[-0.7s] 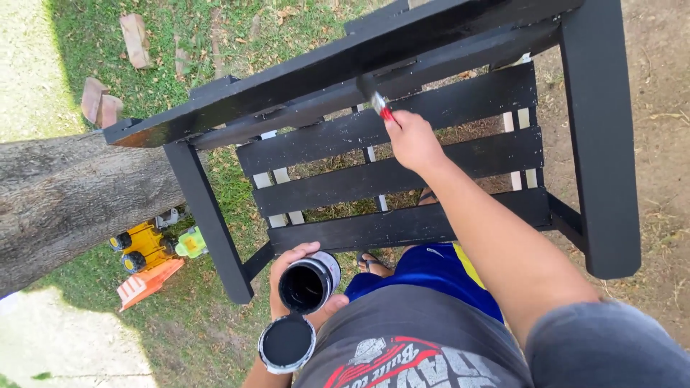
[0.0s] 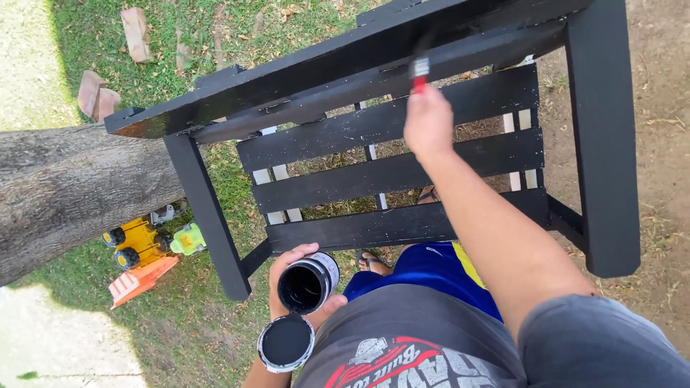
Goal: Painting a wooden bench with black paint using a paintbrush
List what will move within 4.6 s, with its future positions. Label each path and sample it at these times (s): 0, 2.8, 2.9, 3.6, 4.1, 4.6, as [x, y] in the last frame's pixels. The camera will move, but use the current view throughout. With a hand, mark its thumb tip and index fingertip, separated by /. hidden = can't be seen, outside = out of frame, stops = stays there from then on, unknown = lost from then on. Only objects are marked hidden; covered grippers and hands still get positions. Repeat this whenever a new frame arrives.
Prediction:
red-handled paintbrush: [420, 80] hidden outside outside outside outside
small black paint can with attached lid: [308, 283] outside outside outside outside outside
left hand: [342, 302]/[302, 256] outside outside outside outside outside

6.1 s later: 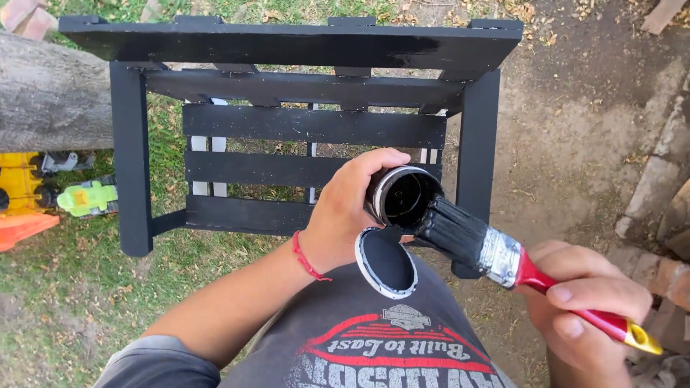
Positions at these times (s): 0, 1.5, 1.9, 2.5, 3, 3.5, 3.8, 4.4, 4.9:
red-handled paintbrush: [523, 269] [440, 110] [441, 104] [458, 61] [448, 87] [521, 94] [463, 63] [491, 70] [480, 62]
small black paint can with attached lid: [402, 195] [313, 201] [304, 208] [299, 211] stops
left hand: [420, 235]/[399, 161] [342, 230]/[308, 173] [336, 234]/[299, 180] [331, 237]/[293, 184] [331, 232]/[292, 178] [332, 231]/[293, 179] [332, 237]/[292, 184] [336, 237]/[300, 185] [332, 235]/[293, 183]
right hand: [562, 321]/[552, 299] [446, 135]/[427, 122] [442, 132]/[449, 118] [461, 73]/[465, 89] [456, 96]/[457, 115] [509, 110]/[505, 110] [459, 82]/[448, 88] [479, 86]/[485, 99] [467, 85]/[470, 86]

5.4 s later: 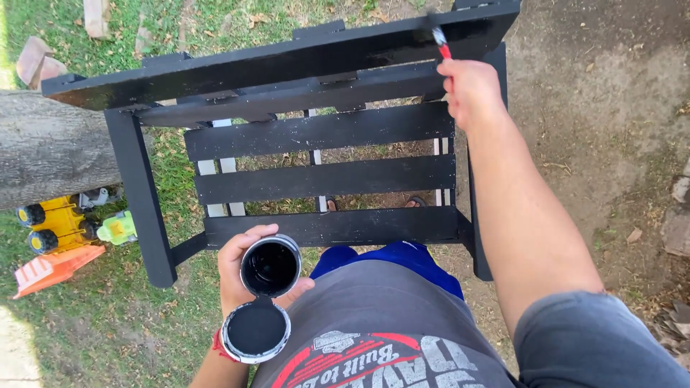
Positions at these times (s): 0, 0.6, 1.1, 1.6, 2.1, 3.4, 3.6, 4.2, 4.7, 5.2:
red-handled paintbrush: [443, 47] [448, 47] [531, 76] [444, 86] [546, 61] [441, 70] [529, 49] [424, 73] [417, 68] [463, 70]
small black paint can with attached lid: [271, 266] [272, 266] [257, 273] [264, 271] [274, 272] [269, 278] [271, 279] [264, 288] [259, 279] [262, 271]
left hand: [311, 284]/[259, 239] [312, 285]/[256, 237] [296, 291]/[242, 248] [302, 293]/[250, 248] [313, 292]/[261, 244] [311, 296]/[254, 252] [312, 297]/[258, 251] [304, 305]/[249, 261] [300, 294]/[249, 251] [300, 289]/[252, 245]
right hand: [442, 70]/[439, 73] [450, 66]/[449, 64] [511, 90]/[508, 90] [454, 92]/[461, 110] [546, 79]/[533, 92] [450, 82]/[449, 98] [532, 66]/[535, 86] [424, 89]/[412, 97] [426, 78]/[424, 92] [465, 83]/[453, 92]

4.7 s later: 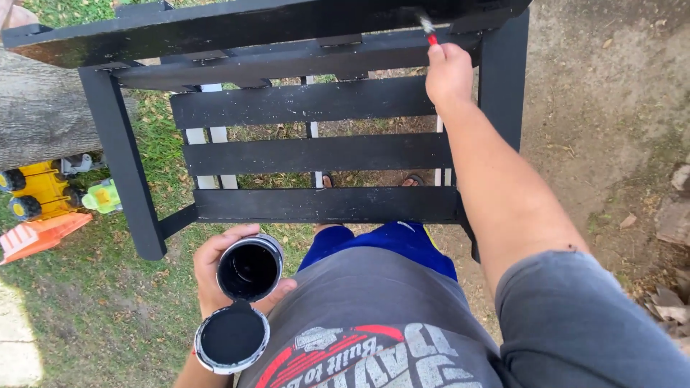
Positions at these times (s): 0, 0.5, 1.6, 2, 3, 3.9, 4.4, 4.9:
red-handled paintbrush: [431, 38] [481, 42] [509, 68] [401, 73] [518, 361] [368, 379] [333, 357] [425, 307]
small black paint can with attached lid: [250, 268] [254, 259] [275, 260] [269, 265] [269, 280] [283, 305] [288, 307] [305, 268]
left hand: [294, 285]/[240, 238] [295, 280]/[243, 231] [315, 282]/[270, 228] [309, 281]/[258, 229] [289, 292]/[264, 241] [293, 298]/[278, 267] [298, 302]/[289, 270] [321, 275]/[297, 229]
right hand: [440, 50]/[437, 66] [482, 57]/[468, 67] [496, 76]/[488, 83] [413, 86]/[407, 91] outside/[547, 377] outside outside/[335, 361] [482, 373]/[489, 304]

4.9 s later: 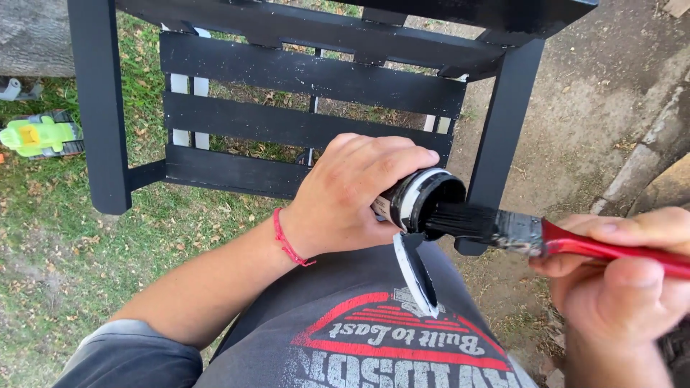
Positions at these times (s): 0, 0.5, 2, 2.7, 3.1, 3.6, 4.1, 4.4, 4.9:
red-handled paintbrush: [548, 238] [570, 166] [536, 78] [516, 82] [528, 88] [506, 61] [558, 73] [545, 67] [546, 64]
small black paint can with attached lid: [420, 200] [416, 159] [345, 149] [344, 143] [345, 142] [348, 138] [347, 143] [349, 143] [355, 143]
left hand: [426, 211]/[432, 158] [431, 203]/[421, 132] [363, 166]/[349, 131] [363, 162]/[348, 126] [364, 159]/[348, 125] [367, 157]/[352, 123] [366, 159]/[351, 126] [368, 159]/[353, 127] [373, 159]/[360, 126]
right hand: [639, 275]/[608, 235] [598, 166]/[580, 169] [533, 84]/[529, 81] [516, 88]/[514, 82] [526, 94]/[526, 88] [512, 74]/[507, 70] [548, 87]/[558, 80] [542, 82]/[548, 73] [538, 79]/[544, 69]

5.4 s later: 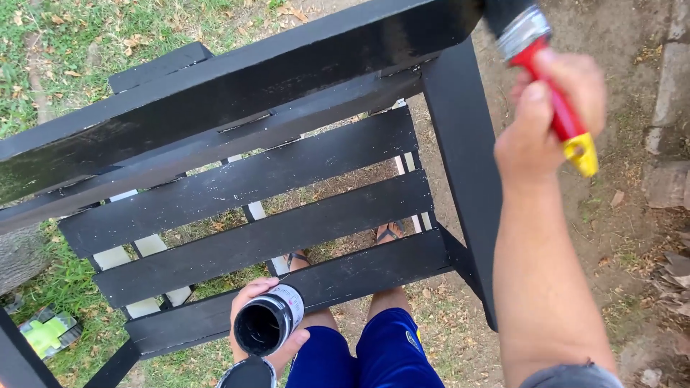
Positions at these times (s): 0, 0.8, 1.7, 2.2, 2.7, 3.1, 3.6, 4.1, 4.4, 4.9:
red-handled paintbrush: [533, 57] [561, 47] [483, 116] [415, 180] [391, 123] [392, 99] [371, 124] [402, 125] [379, 106] [339, 129]
small black paint can with attached lid: [267, 320] [275, 327] [252, 335] [238, 337] [233, 343] [234, 342] [233, 344] [235, 347] [233, 348] [228, 350]
left hand: [307, 325]/[268, 286] [313, 335]/[273, 294] [290, 339]/[251, 301] [276, 344]/[238, 305] [271, 348]/[233, 310] [270, 348]/[233, 311] [270, 352]/[231, 312] [273, 352]/[235, 313] [272, 351]/[233, 314] [265, 355]/[226, 318]
right hand: [544, 87]/[538, 70] [580, 52]/[570, 41] [494, 132]/[505, 121] [412, 205]/[425, 196] [389, 138]/[385, 133] [394, 116]/[374, 108] [381, 134]/[360, 132] [411, 129]/[383, 132] [386, 117]/[361, 118] [346, 138]/[330, 148]

